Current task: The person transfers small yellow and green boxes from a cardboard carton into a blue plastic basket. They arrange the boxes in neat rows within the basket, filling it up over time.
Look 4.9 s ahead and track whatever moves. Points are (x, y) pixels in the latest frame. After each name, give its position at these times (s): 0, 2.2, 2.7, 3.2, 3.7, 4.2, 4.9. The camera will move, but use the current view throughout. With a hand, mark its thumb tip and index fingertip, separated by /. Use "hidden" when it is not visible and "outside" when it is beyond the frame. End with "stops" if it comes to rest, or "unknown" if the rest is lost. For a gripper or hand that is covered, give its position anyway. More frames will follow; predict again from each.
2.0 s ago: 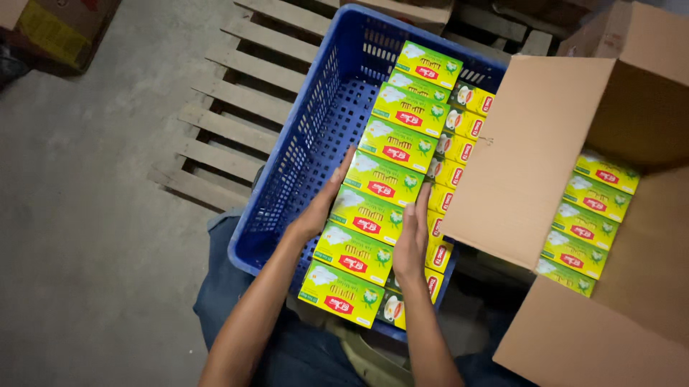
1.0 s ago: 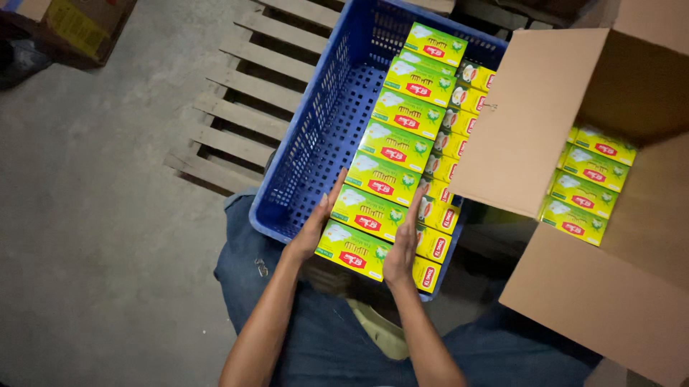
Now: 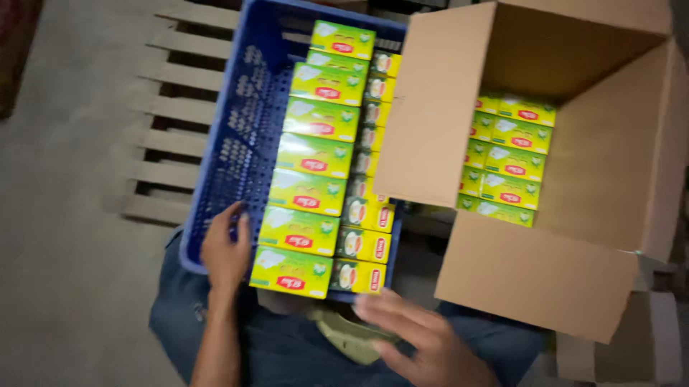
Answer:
yellow and green tea box: (480, 126) (480, 126) (480, 126) (469, 116) (478, 114) (495, 107) (495, 166)
right hand: (378, 354)/(361, 314) (471, 153)/(472, 119) (470, 155)/(470, 118) (470, 155)/(466, 107) (478, 153)/(472, 110) (500, 151)/(500, 115) (509, 206)/(505, 167)

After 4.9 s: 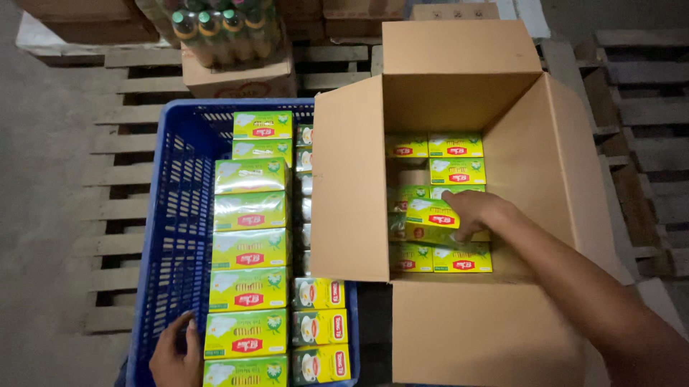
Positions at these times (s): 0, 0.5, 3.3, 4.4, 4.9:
yellow and green tea box: (431, 218) (448, 180) (262, 142) (259, 142) (251, 138)
left hand: (192, 330)/(190, 319) (163, 332)/(162, 317) (232, 133)/(228, 126) (303, 160)/(256, 123) (302, 191)/(268, 165)
right hand: (461, 248)/(449, 208) (463, 231)/(491, 169) (315, 337)/(321, 323) (321, 338)/(316, 327) (325, 362)/(315, 365)

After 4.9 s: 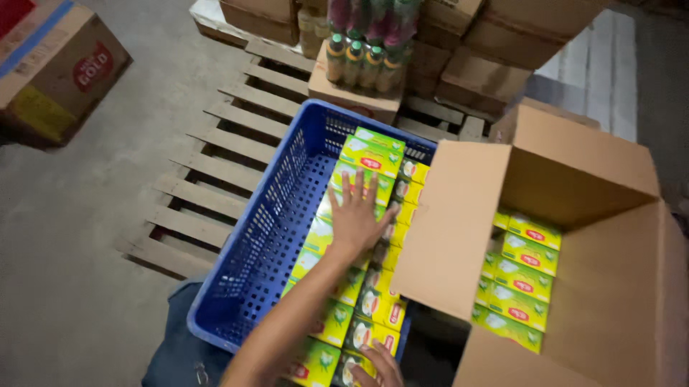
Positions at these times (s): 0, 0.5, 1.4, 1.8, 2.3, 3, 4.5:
yellow and green tea box: hidden (478, 252) (478, 252) (478, 252) (476, 250) (471, 250) (344, 316)
left hand: (397, 214)/(376, 180) (251, 268)/(252, 252) (234, 265)/(231, 256) (237, 262)/(232, 254) (237, 264)/(236, 255) (240, 264)/(236, 253) (329, 308)/(330, 263)
right hand: (358, 376)/(350, 374) (536, 299)/(534, 276) (513, 273)/(517, 248) (508, 268)/(516, 243) (463, 265)/(477, 249) (466, 278)/(470, 241) (363, 348)/(357, 290)

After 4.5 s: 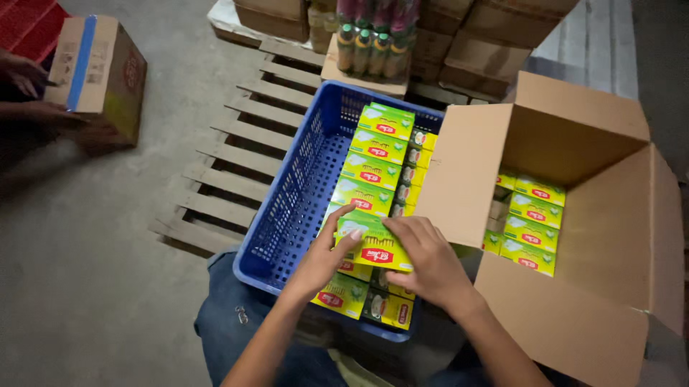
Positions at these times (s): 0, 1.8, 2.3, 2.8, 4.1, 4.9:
open brown cardboard carton: (560, 215) (560, 215) (560, 215) (558, 207) (562, 223) (582, 218)
yellow and green tea box: (374, 242) (398, 107) stops
left hand: (361, 234)/(358, 203) (392, 101)/(379, 99) (391, 98)/(374, 89) (375, 102)/(359, 85) (514, 289)/(513, 232) (484, 228)/(419, 212)

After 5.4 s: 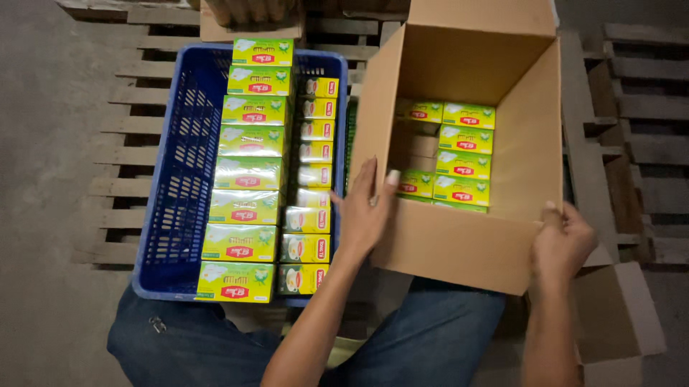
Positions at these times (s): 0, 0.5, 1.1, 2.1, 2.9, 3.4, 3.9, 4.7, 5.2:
open brown cardboard carton: (468, 140) (468, 147) (465, 129) (449, 128) (457, 121) (464, 118) (462, 148) stops
yellow and green tea box: (465, 140) (465, 140) (465, 140) (465, 140) (465, 140) (465, 140) (465, 140) (456, 208) (459, 206)
left hand: (394, 184)/(377, 164) (365, 161)/(381, 132) (380, 119)/(357, 81) (362, 103)/(337, 88) (372, 173)/(364, 132) (376, 167)/(365, 120) (342, 210)/(319, 176) (309, 275)/(301, 253) (299, 292)/(295, 269)
right hand: (551, 212)/(548, 212) (512, 253)/(506, 232) (392, 254)/(405, 235) (427, 202)/(434, 181) (439, 152)/(442, 140) (446, 154)/(447, 142) (447, 196)/(441, 178) (450, 219)/(447, 185) (452, 218)/(446, 183)

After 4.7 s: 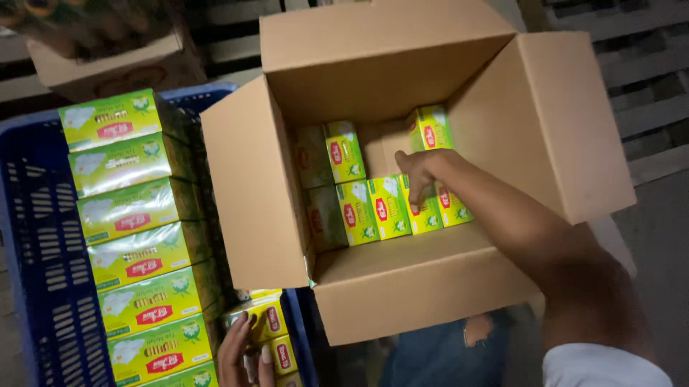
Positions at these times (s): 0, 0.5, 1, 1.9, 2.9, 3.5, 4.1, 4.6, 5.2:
yellow and green tea box: (389, 206) (389, 206) (389, 206) (389, 206) (389, 206) (384, 213) (360, 217) outside outside
yellow and green tea box: (422, 203) (430, 201) (432, 201) (427, 201) (420, 207) (406, 207) stops
left hand: (265, 354)/(248, 329) (270, 345)/(258, 321) (263, 345)/(257, 320) (260, 339)/(255, 323) (271, 333)/(266, 316) (275, 329)/(271, 311) (252, 324)/(238, 294) outside (132, 345)/(121, 296)
right hand: (418, 221)/(406, 173) (420, 219)/(404, 170) (421, 217)/(406, 172) (410, 221)/(392, 173) (406, 228)/(397, 187) (385, 234)/(372, 194) (418, 171)/(402, 123) (243, 371)/(246, 316) (306, 233)/(298, 216)

